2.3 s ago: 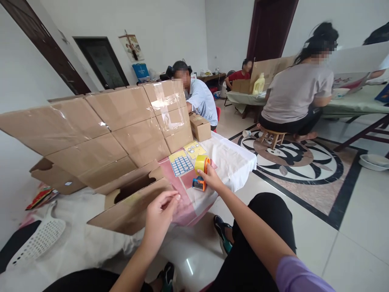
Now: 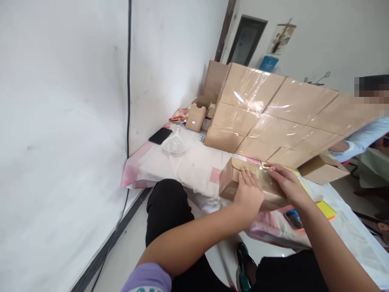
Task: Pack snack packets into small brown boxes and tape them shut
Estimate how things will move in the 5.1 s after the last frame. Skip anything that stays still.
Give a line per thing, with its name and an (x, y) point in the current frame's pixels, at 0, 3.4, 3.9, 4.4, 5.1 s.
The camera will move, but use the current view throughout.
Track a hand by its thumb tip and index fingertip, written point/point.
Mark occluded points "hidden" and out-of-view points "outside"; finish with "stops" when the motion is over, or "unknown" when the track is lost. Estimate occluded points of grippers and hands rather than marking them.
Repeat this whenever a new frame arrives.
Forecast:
small brown cardboard box: (252, 185) (255, 191) (263, 192) (262, 193) (379, 258)
left hand: (260, 193)/(253, 173) (259, 198)/(264, 189) (261, 201)/(266, 189) (262, 201)/(265, 191) (246, 190)/(247, 180)

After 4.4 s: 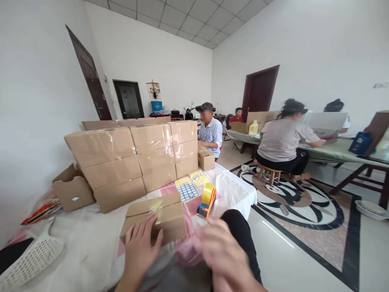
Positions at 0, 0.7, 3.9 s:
small brown cardboard box: (154, 221) (208, 206) (211, 164)
left hand: (158, 228)/(156, 216) (139, 233)/(134, 224) unknown
right hand: (191, 249)/(188, 223) (228, 220)/(236, 191) unknown

